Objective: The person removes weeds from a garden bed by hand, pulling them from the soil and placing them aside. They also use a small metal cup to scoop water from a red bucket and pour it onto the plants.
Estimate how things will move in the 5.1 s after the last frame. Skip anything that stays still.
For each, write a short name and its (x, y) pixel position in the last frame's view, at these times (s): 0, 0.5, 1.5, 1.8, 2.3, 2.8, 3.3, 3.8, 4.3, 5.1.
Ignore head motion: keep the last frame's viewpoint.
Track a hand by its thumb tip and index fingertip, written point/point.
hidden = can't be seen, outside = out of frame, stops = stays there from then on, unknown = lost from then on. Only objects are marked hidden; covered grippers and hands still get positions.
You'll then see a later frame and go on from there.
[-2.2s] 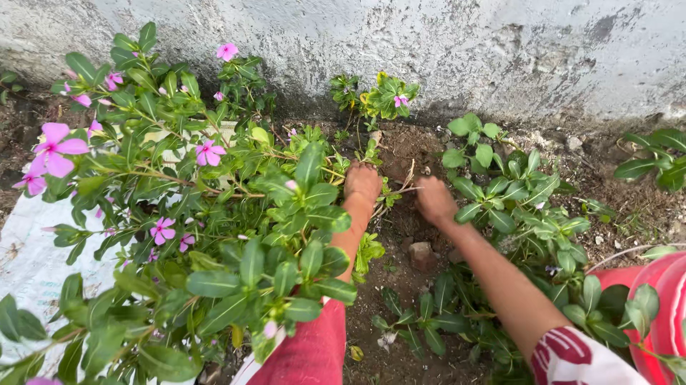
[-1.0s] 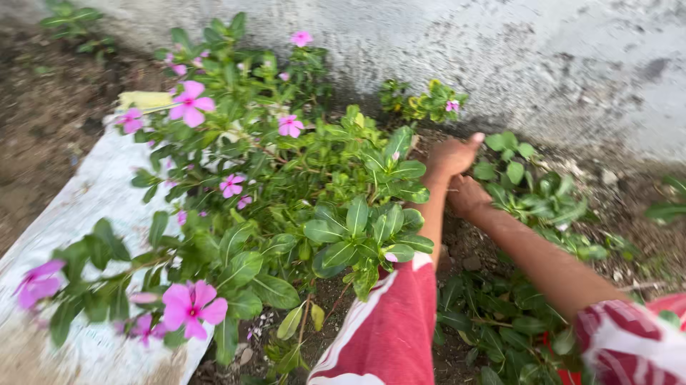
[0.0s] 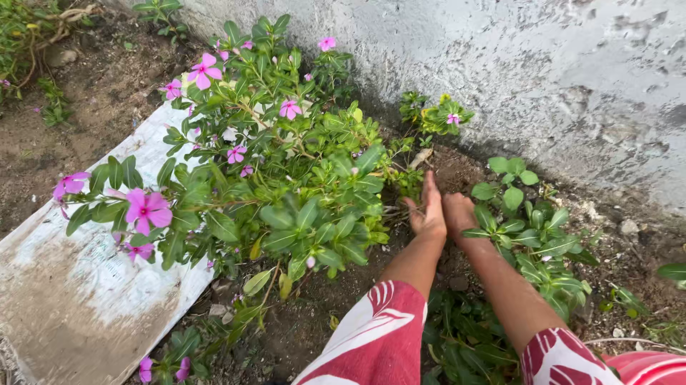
small metal weeding blade: hidden hidden hidden (433, 183) (436, 181) (440, 171) (432, 170) (437, 182) (450, 182) (443, 215)
left hand: (408, 193)/(423, 176) (449, 180)/(445, 151) (403, 175)/(406, 149) (402, 176)/(404, 154) (404, 176)/(406, 153) (403, 176)/(403, 156) (403, 176)/(402, 156) (403, 177)/(402, 157) (403, 179)/(403, 158) (409, 179)/(407, 161)
right hand: (442, 209)/(444, 206) (451, 195)/(455, 190) (432, 186)/(419, 160) (443, 200)/(437, 182) (447, 193)/(452, 189) (448, 185)/(448, 174) (434, 171)/(441, 166) (445, 188)/(444, 181) (456, 188)/(456, 182) (457, 218)/(454, 211)

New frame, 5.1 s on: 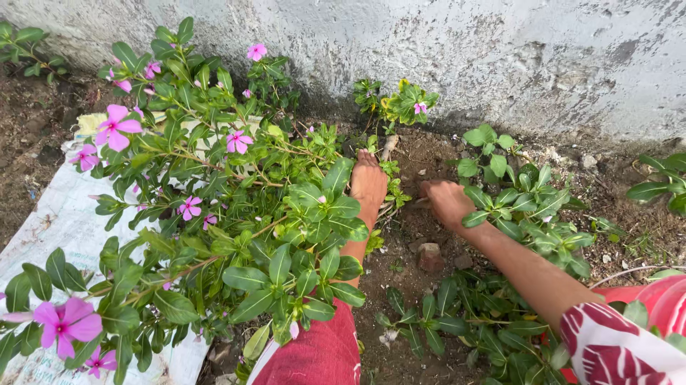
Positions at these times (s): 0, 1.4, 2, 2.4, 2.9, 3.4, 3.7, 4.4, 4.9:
small metal weeding blade: (421, 199) hidden (452, 119) (440, 154) (405, 146) hidden hidden hidden hidden
left hand: (378, 172)/(371, 153) (391, 172)/(391, 151) (391, 172)/(392, 152) (391, 172)/(391, 154) (391, 170)/(390, 142) (395, 181)/(392, 146) (390, 164)/(384, 128) (384, 135)/(382, 104) (407, 156)/(402, 117)
right hand: (436, 199)/(431, 193) (439, 198)/(455, 196) (456, 136)/(458, 128) (465, 141)/(466, 147) (417, 151)/(408, 146) (419, 164)/(411, 158) (403, 143)/(401, 138) (406, 144)/(404, 131) (451, 153)/(446, 147)

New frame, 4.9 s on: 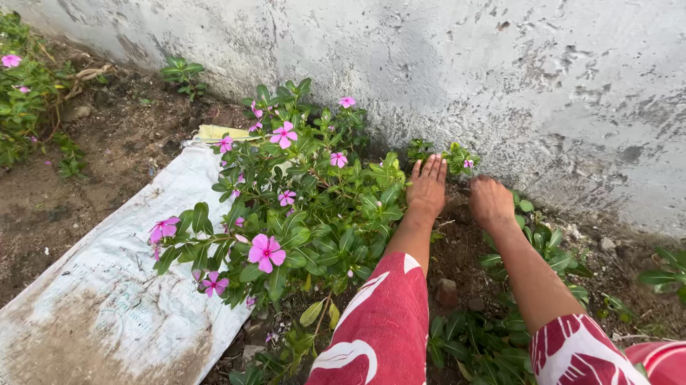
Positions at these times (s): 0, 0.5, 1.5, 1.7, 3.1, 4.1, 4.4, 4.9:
left hand: (442, 190)/(443, 159) (456, 180)/(462, 153) (451, 186)/(458, 155) (452, 185)/(457, 155) (424, 196)/(408, 154) (407, 191)/(409, 153) (407, 189)/(408, 152) (413, 189)/(404, 145)
right hand: (479, 194)/(476, 189) (481, 188)/(480, 181) (479, 195)/(476, 187) (479, 195)/(475, 187) (446, 192)/(448, 181) (449, 189)/(447, 190) (438, 176)/(432, 168) (426, 174)/(421, 169)

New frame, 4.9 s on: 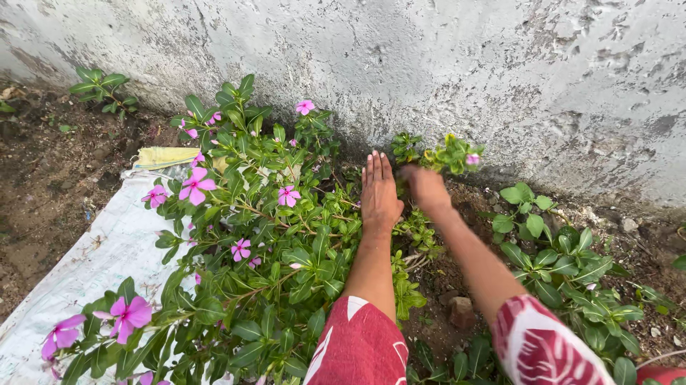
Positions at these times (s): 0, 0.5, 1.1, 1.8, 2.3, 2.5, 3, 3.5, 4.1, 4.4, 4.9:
small metal weeding blade: hidden hidden (455, 201) (444, 268) (439, 228) (439, 227) (445, 237) (446, 232) (450, 255) stops
left hand: (397, 202)/(380, 153) (395, 198)/(379, 153) (413, 205)/(408, 169) (420, 225)/(418, 187) (415, 217)/(417, 184) (419, 213)/(416, 182) (421, 222)/(415, 185) (433, 234)/(434, 187) (419, 235)/(420, 185) (416, 234)/(418, 186) (414, 230)/(417, 182)
right hand: (410, 180)/(403, 175) (400, 203)/(398, 194) (457, 202)/(463, 197) (445, 272)/(453, 268) (442, 230)/(447, 225) (443, 225)/(450, 225) (455, 253)/(455, 239) (451, 236)/(457, 229) (456, 256)/(463, 250) (464, 259)/(470, 255) (459, 250)/(461, 244)

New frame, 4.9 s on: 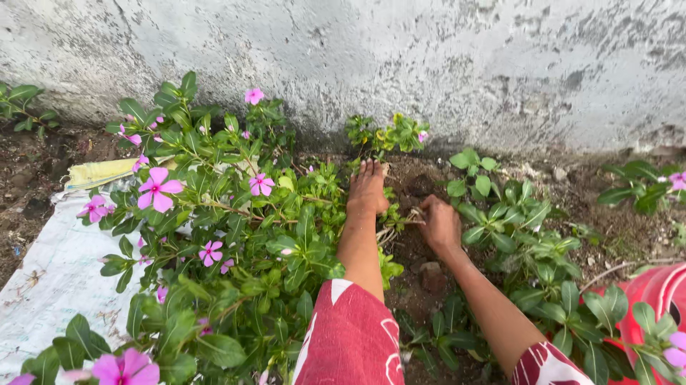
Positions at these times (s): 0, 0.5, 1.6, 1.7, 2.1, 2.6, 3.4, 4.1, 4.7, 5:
small metal weeding blade: (416, 221) (412, 191) (350, 150) (344, 157) (346, 159) hidden hidden hidden hidden (312, 168)
left hand: (381, 204)/(376, 157) (382, 201)/(376, 162) (340, 159)/(315, 146) (337, 163)/(313, 154) (338, 164)/(317, 154) (354, 170)/(334, 149) (329, 187)/(293, 170) (330, 186)/(296, 168) (328, 188)/(295, 181) (326, 188)/(295, 185)
right hand: (423, 214)/(425, 209) (407, 197)/(418, 190) (368, 156)/(368, 151) (363, 161)/(362, 158) (358, 156)/(358, 153) (365, 169)/(364, 167) (351, 168)/(345, 164) (345, 177)/(353, 171) (353, 157)/(343, 151) (332, 167)/(318, 162)

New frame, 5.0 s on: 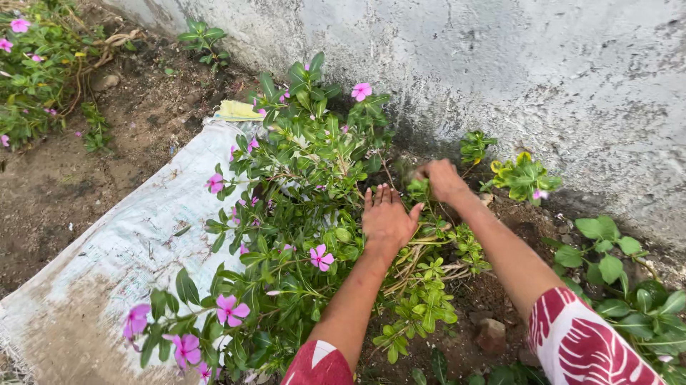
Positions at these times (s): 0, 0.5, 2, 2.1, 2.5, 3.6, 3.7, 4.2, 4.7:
small metal weeding blade: (411, 176) (390, 173) hidden hidden hidden hidden hidden (459, 212) (499, 220)
left hand: (419, 203)/(390, 187) (420, 202)/(389, 183) (425, 203)/(396, 183) (424, 204)/(395, 183) (423, 204)/(394, 184) (426, 204)/(397, 181) (428, 204)/(399, 180) (442, 216)/(432, 183) (457, 241)/(457, 193)
right hand: (432, 183)/(420, 173) (400, 176)/(400, 175) (446, 198)/(446, 189) (448, 191)/(447, 182) (445, 187)/(447, 191) (448, 195)/(449, 189) (448, 197)/(459, 197) (466, 211)/(467, 204) (517, 217)/(522, 213)

